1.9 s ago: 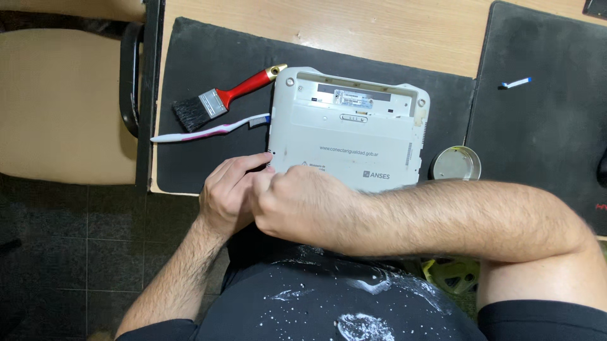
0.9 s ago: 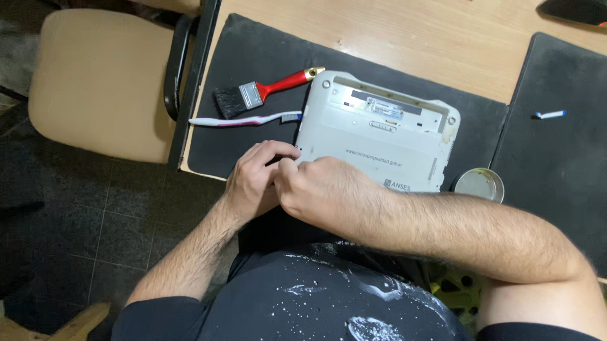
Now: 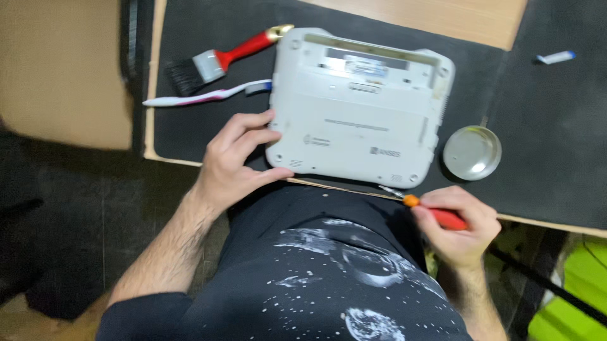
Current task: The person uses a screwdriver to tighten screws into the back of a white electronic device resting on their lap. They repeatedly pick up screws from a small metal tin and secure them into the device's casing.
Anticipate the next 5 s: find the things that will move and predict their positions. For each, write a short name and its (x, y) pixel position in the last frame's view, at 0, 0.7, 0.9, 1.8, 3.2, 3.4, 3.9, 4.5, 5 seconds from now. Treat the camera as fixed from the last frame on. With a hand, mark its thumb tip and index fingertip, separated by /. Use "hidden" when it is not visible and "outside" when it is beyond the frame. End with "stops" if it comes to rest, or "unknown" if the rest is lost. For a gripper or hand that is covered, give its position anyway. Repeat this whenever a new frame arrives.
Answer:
red and orange screwdriver: (429, 210) (520, 178) (503, 174) (439, 163) (407, 157) (379, 167) (371, 165) (367, 166) (365, 167)
tiny metal screw: hidden hidden hidden (380, 154) (352, 154) (330, 165) stops
left hand: (296, 170)/(276, 136) (342, 177)/(330, 133) (346, 174)/(337, 133) (364, 168)/(354, 137) (350, 169)/(345, 140) (336, 179)/(327, 151) (337, 172)/(327, 152) stops
right hand: (412, 204)/(421, 204) (519, 164)/(526, 170) (499, 161)/(509, 169) (436, 157)/(445, 152) (406, 152)/(415, 149) (366, 163)/(380, 160) (357, 160)/(372, 158) (345, 161)/(363, 161) (342, 165)/(356, 159)

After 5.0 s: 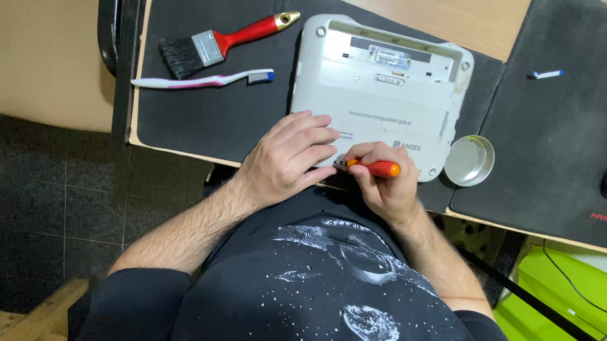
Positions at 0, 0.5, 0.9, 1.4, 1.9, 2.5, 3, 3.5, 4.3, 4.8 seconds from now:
right hand: (348, 163)/(361, 159) (345, 175)/(358, 164) (346, 180)/(357, 166) (347, 178)/(358, 165) (343, 173)/(355, 162) (353, 177)/(361, 188) (352, 166)/(358, 171) (348, 170)/(357, 182) (358, 165)/(355, 166) (352, 182)/(348, 184)

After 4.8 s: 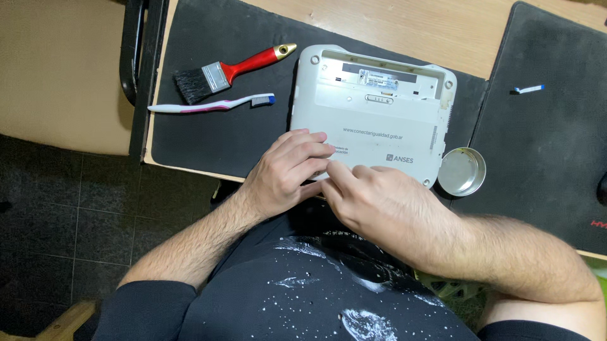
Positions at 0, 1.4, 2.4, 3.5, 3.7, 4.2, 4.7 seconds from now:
right hand: (349, 190)/(346, 192) (352, 179)/(341, 181) (344, 187)/(349, 195) (340, 182)/(332, 175) (348, 184)/(351, 196) (344, 184)/(343, 187) (361, 182)/(345, 184)

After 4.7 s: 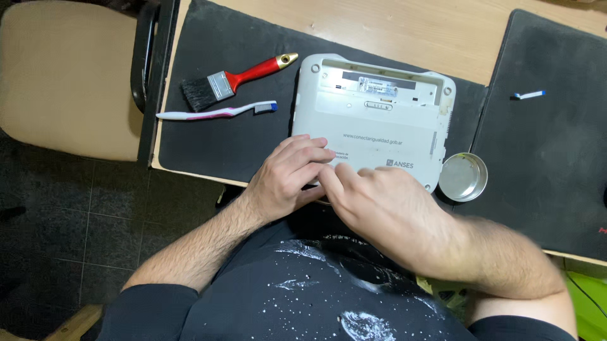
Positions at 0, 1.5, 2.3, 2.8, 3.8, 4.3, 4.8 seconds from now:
red and orange screwdriver: hidden (509, 192) (511, 190) (457, 178) (430, 175) (446, 186) (432, 195)
tiny metal screw: hidden hidden hidden (405, 165) (382, 165) (398, 179) (392, 183)
left hand: (336, 183)/(327, 168) (337, 179)/(333, 181) (331, 180)/(330, 181) (344, 168)/(345, 162) (379, 161)/(376, 163) (387, 180)/(377, 166) (389, 180)/(380, 178)
right hand: (360, 186)/(344, 188) (507, 179)/(516, 185) (513, 178)/(522, 182) (473, 178)/(477, 172) (432, 171)/(444, 168) (449, 183)/(456, 179) (427, 190)/(441, 189)

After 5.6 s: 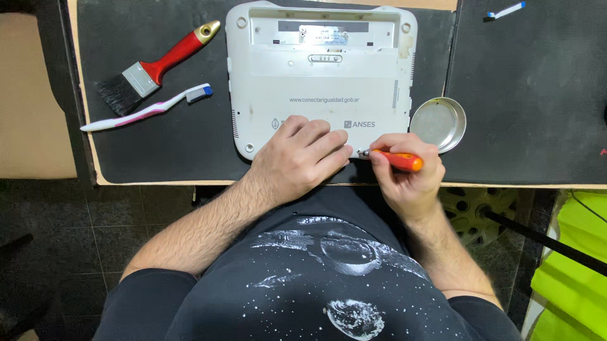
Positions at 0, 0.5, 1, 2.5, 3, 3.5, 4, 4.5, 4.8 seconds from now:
red and orange screwdriver: (394, 159) (368, 159) (370, 158) hidden hidden hidden hidden hidden hidden
left hand: (352, 151)/(344, 148) (343, 149)/(342, 152) (343, 146)/(340, 153) (339, 146)/(342, 152) (346, 150)/(342, 152) (350, 153)/(335, 154) (342, 147)/(339, 153) (350, 154)/(339, 155) (351, 154)/(338, 155)
right hand: (370, 149)/(392, 152) (394, 162)/(393, 175) (368, 155)/(396, 165) (396, 166)/(385, 172) (389, 162)/(388, 169) (392, 166)/(374, 161) (395, 163)/(382, 170) (383, 170)/(386, 169) (380, 169)/(380, 167)

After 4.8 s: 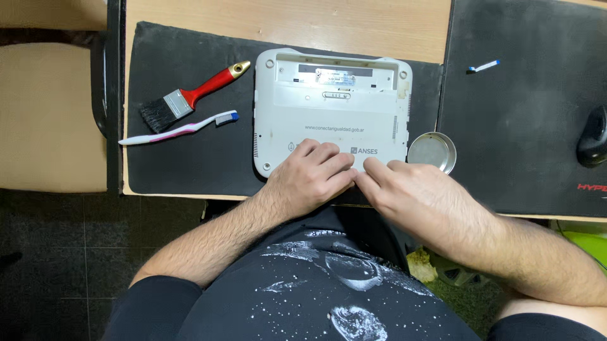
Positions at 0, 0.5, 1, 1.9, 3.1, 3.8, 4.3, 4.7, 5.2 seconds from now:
red and orange screwdriver: hidden hidden hidden hidden (455, 135) (483, 136) (487, 153) (491, 167) (496, 184)
white laptop battery with black label: hidden hidden hidden hidden hidden outside outside outside (405, 145)
left hand: (357, 173)/(345, 174) (357, 172)/(346, 173) (356, 173)/(345, 173) (356, 172)/(346, 172) (353, 182)/(351, 106) (357, 172)/(356, 110) outside outside (321, 179)/(327, 150)
right hand: (382, 187)/(382, 186) (381, 186)/(383, 186) (387, 190)/(388, 189) (381, 186)/(382, 187) (401, 186)/(441, 132) (463, 144)/(462, 128) (392, 16)/outside (411, 17)/(419, 19) (430, 168)/(441, 122)

